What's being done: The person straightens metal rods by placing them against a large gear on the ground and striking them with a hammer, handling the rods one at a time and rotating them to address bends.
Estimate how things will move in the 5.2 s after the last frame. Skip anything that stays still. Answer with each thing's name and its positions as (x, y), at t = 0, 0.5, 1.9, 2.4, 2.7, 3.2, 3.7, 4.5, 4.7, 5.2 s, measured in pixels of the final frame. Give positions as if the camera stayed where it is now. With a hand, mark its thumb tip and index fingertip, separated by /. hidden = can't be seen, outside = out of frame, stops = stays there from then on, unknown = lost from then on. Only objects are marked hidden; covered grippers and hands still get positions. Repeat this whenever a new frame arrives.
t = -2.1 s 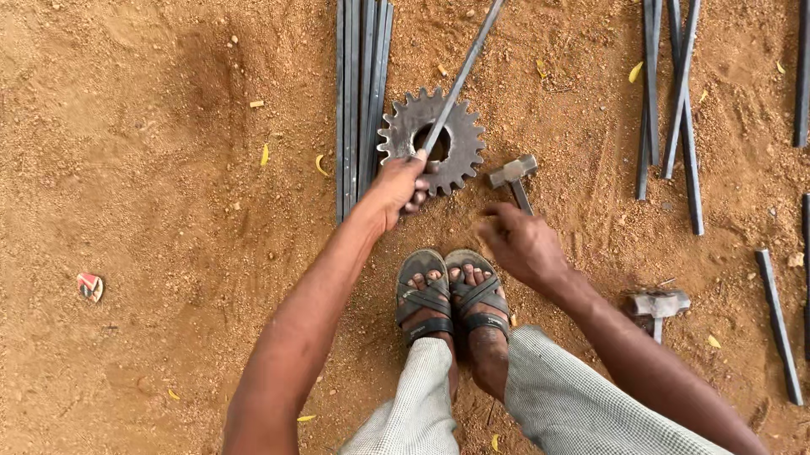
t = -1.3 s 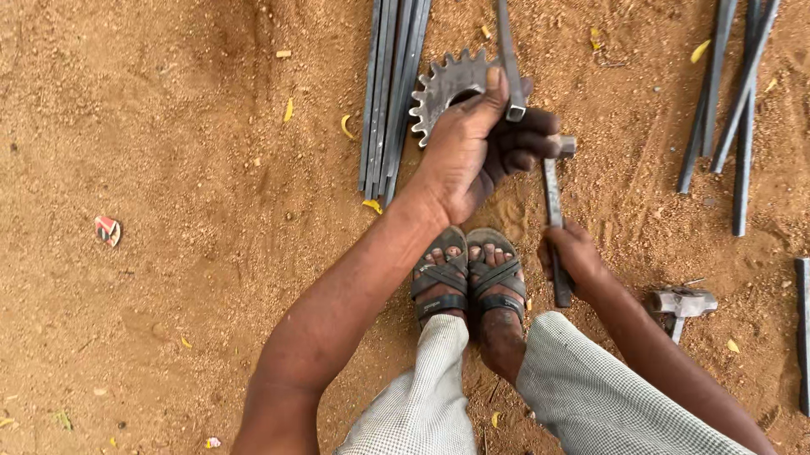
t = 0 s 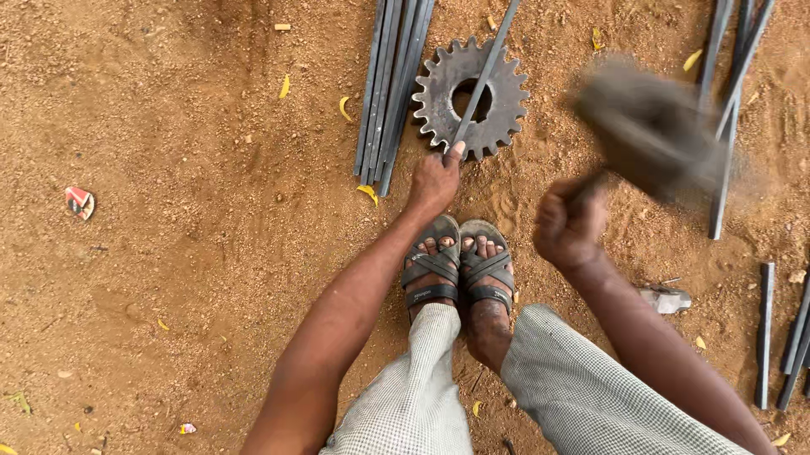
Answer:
hammer with dark metal handle: (607, 164) (556, 137) (534, 163) (521, 163) (511, 156) (503, 149) (542, 140) (535, 81) (544, 105) (507, 162)
square metal rod: (482, 78) (468, 89) (516, 64) (500, 49) (482, 54) (456, 78) (462, 64) (443, 98) (450, 109) (450, 90)
left hand: (460, 143)/(454, 173) (433, 179)/(432, 206) (499, 89)/(545, 90) (474, 39)/(524, 40) (460, 40)/(511, 45) (425, 142)/(425, 162) (439, 113)/(429, 153) (412, 185)/(411, 218) (406, 213)/(401, 249) (418, 201)/(433, 219)
right hand: (546, 188)/(546, 180) (525, 172)/(528, 188) (529, 197)/(541, 205) (505, 201)/(521, 195) (501, 200)/(515, 192) (508, 205)/(512, 207) (507, 177)/(512, 180) (532, 152)/(541, 158) (525, 155)/(532, 160) (514, 205)/(520, 216)

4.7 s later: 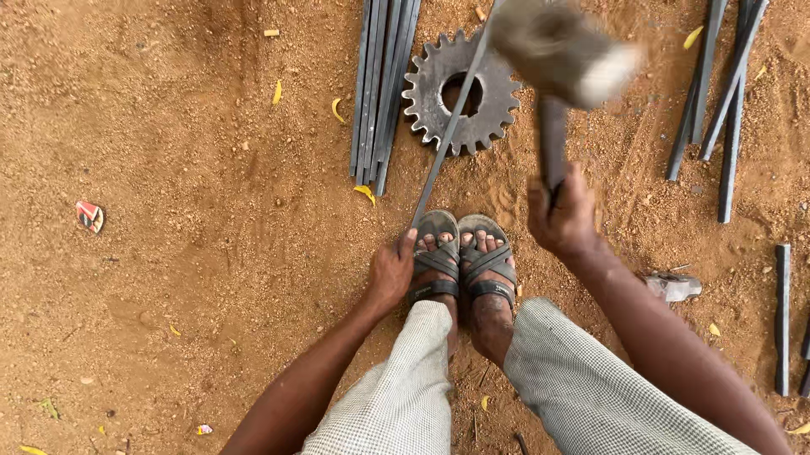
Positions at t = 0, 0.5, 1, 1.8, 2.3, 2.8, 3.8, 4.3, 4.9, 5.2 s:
hammer with dark metal handle: (553, 120) (516, 175) (515, 187) (510, 176) (506, 174) (504, 164) (509, 142) (517, 145) (522, 146) (528, 153)
square metal rod: (453, 121) (451, 104) (480, 61) (471, 86) (465, 94) (439, 89) (423, 49) (384, 246) (418, 94) (477, 71)
left hand: (411, 232)/(408, 267) (422, 222)/(439, 238) (472, 89)/(522, 89) (447, 81)/(488, 82) (443, 86)/(478, 106) (415, 178)/(407, 183) (421, 51)/(419, 68) (399, 204)/(362, 215) (432, 106)/(415, 115) (432, 183)/(425, 207)
right hand: (534, 174)/(542, 177) (525, 220)/(532, 230) (518, 217)/(526, 228) (512, 213)/(522, 219) (509, 212)/(519, 219) (510, 210)/(522, 217) (519, 196)/(522, 209) (536, 206)/(539, 218) (529, 212)/(538, 221) (539, 213)/(547, 218)

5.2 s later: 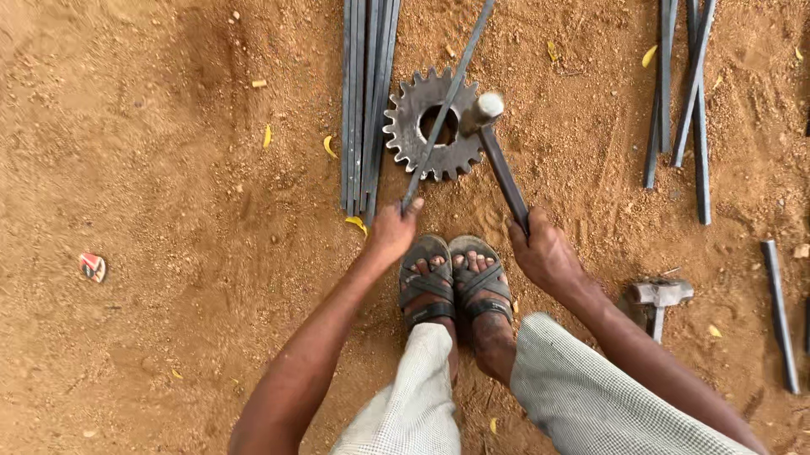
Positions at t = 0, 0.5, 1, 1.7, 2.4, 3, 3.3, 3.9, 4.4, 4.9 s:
hammer with dark metal handle: (501, 171) (500, 186) (494, 175) (496, 175) (488, 163) (579, 136) (485, 144) (496, 161) (507, 180) (506, 188)
square metal rod: (448, 101) (456, 89) (446, 87) (450, 100) (427, 126) (424, 143) (423, 145) (446, 131) (460, 118) (451, 140)
left hand: (417, 205)/(413, 228) (445, 109)/(476, 125) (430, 83)/(465, 107) (428, 91)/(465, 95) (420, 117)/(447, 125) (394, 248)/(382, 224) (396, 255)/(384, 231) (433, 152)/(455, 155) (438, 104)/(474, 118) (433, 119)/(466, 125)
right hand: (517, 225)/(526, 229) (509, 227)/(518, 236) (502, 220)/(516, 227) (502, 217)/(515, 223) (496, 215)/(507, 219) (539, 199)/(547, 198) (501, 200)/(512, 209) (509, 212)/(517, 223) stops

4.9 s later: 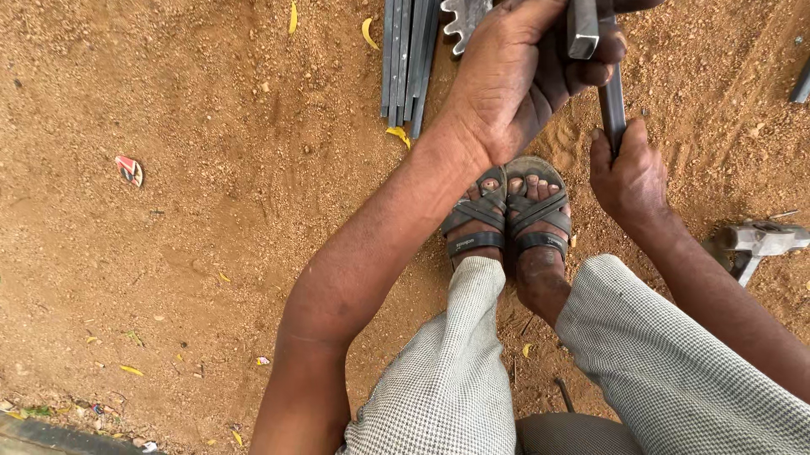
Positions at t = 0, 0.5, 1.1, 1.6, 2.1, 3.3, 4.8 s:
hammer with dark metal handle: (611, 101) (617, 42) (596, 35) (615, 76) (604, 91) (592, 115) (631, 60)
square metal rod: (583, 20) (517, 31) (520, 47) (536, 27) outside outside outside
left hand: outside (491, 113)/(486, 122) (489, 115)/(497, 156) (512, 93)/(532, 92) outside/(581, 6) outside (467, 102)/(470, 110)

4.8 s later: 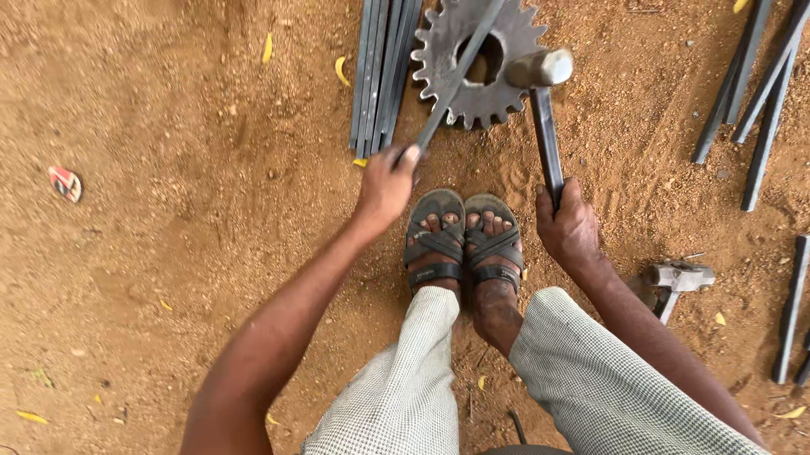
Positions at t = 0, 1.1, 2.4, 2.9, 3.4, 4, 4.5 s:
hammer with dark metal handle: (545, 133) (790, 121) (790, 121) (790, 121) (684, 183) (747, 263) (800, 249)
bunch of square metal rods: (752, 78) outside outside (617, 43) stops
square metal rod: hidden hidden hidden (631, 89) (631, 89) (636, 35) (472, 50)
left hand: (418, 150)/(422, 157) (448, 148)/(446, 133) (451, 139)/(450, 130) (470, 185)/(472, 174) (492, 217)/(484, 205) (618, 130)/(609, 142) (476, 208)/(457, 202)
right hand: (541, 185)/(554, 196) (801, 117)/outside (765, 107)/(795, 98) (658, 146)/(674, 135) (648, 174)/(678, 164) (647, 242)/(642, 242) (687, 271)/(705, 266)

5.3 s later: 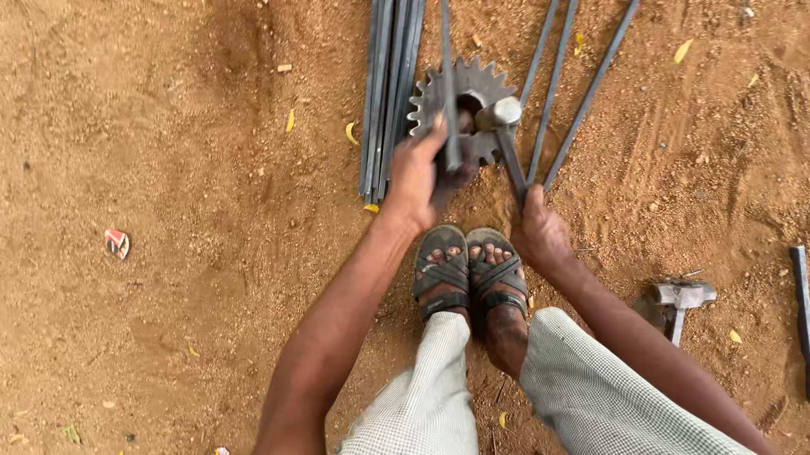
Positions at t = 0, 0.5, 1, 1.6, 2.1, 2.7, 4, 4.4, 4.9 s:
hammer with dark metal handle: (511, 164) (497, 157) (500, 156) (499, 153) (507, 148) (493, 136) (531, 180) (523, 169) (520, 153)
square metal rod: (449, 82) (464, 72) (470, 73) (482, 76) (469, 104) (471, 102) (507, 87) (518, 83) (495, 108)
left hand: (440, 122)/(465, 125) (425, 77)/(461, 78) (428, 69)/(463, 78) (435, 69)/(462, 84) (467, 167)/(473, 185) (465, 142)/(460, 176) (489, 96)/(534, 97) (482, 78)/(525, 81) (480, 99)/(499, 133)
right hand: (517, 205)/(529, 204) (514, 198)/(523, 191) (514, 198)/(526, 190) (510, 196)/(522, 187) (516, 190)/(527, 194) (504, 171)/(515, 168) (523, 193)/(539, 196) stops

